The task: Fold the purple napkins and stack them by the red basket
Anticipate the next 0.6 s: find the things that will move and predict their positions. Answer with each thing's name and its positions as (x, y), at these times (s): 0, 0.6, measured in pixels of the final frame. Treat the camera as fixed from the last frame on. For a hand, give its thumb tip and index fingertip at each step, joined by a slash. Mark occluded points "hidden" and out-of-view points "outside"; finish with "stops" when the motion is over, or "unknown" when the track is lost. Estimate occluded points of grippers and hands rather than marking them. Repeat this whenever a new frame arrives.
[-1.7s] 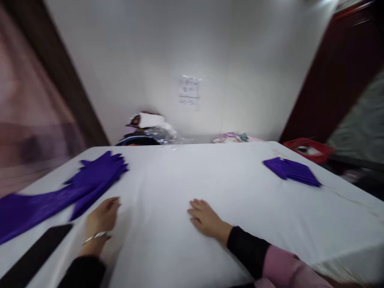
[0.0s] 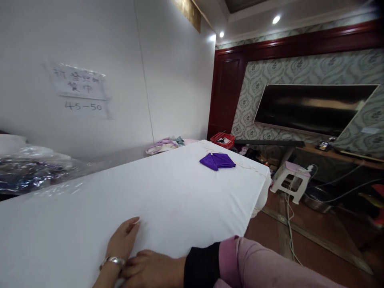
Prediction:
right hand: outside (202, 195)/(201, 195)

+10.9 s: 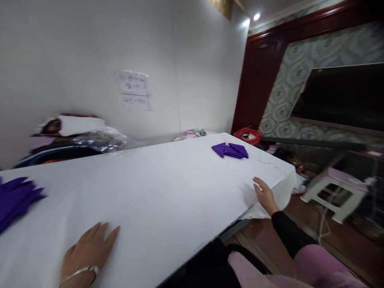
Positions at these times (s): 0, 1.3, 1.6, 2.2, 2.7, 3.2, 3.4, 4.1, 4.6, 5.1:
purple cloth napkin: hidden outside outside (116, 198) (145, 204) (142, 202) (143, 201) (146, 201) stops
left hand: (111, 229)/(109, 225) outside outside (138, 195)/(141, 192) (183, 208)/(179, 204) (162, 202)/(164, 193) (160, 208)/(169, 194) (160, 202)/(165, 199) (160, 199)/(159, 201) (153, 197)/(157, 195)
right hand: (255, 185)/(252, 180) (157, 228)/(145, 224) (157, 228)/(146, 223) (167, 186)/(163, 182) (175, 187)/(171, 184) (173, 191)/(170, 188) (170, 199)/(165, 193) (177, 189)/(173, 192) (176, 193)/(172, 188) (177, 189)/(175, 191)

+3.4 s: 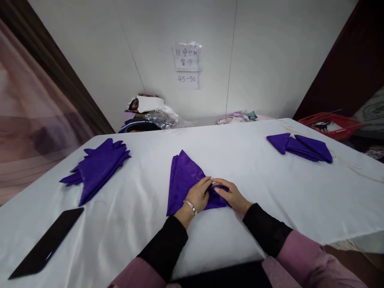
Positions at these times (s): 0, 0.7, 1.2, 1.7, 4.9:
purple cloth napkin: (191, 181) (193, 182) (193, 183) (195, 181) (196, 157)
left hand: (204, 192)/(214, 181) (205, 186)/(209, 184) (205, 184)/(204, 185) (199, 180)/(203, 179) (164, 202)/(165, 196)
right hand: (216, 189)/(211, 181) (223, 180)/(219, 181) (223, 184)/(218, 177) (223, 180)/(221, 180) unknown

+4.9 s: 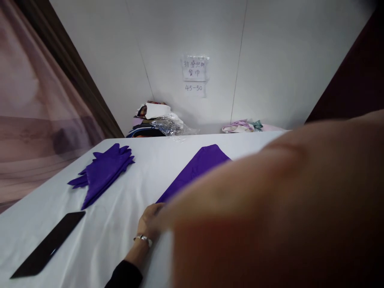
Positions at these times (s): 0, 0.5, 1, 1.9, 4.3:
purple cloth napkin: (197, 168) (198, 169) (198, 182) (206, 195) (212, 189)
left hand: (161, 212)/(163, 206) (163, 210)/(165, 206) (161, 204)/(162, 198) (198, 233)/(206, 226) (179, 176)/(173, 172)

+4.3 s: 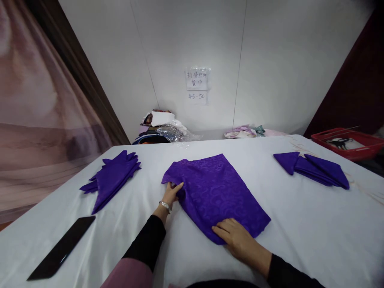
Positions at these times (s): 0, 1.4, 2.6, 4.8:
left hand: (184, 182)/(178, 178) (176, 179)/(179, 174) (161, 179)/(164, 176) unknown
right hand: (226, 236)/(211, 230) (228, 197)/(228, 202) (261, 217)/(256, 202) (290, 165)/(292, 167)

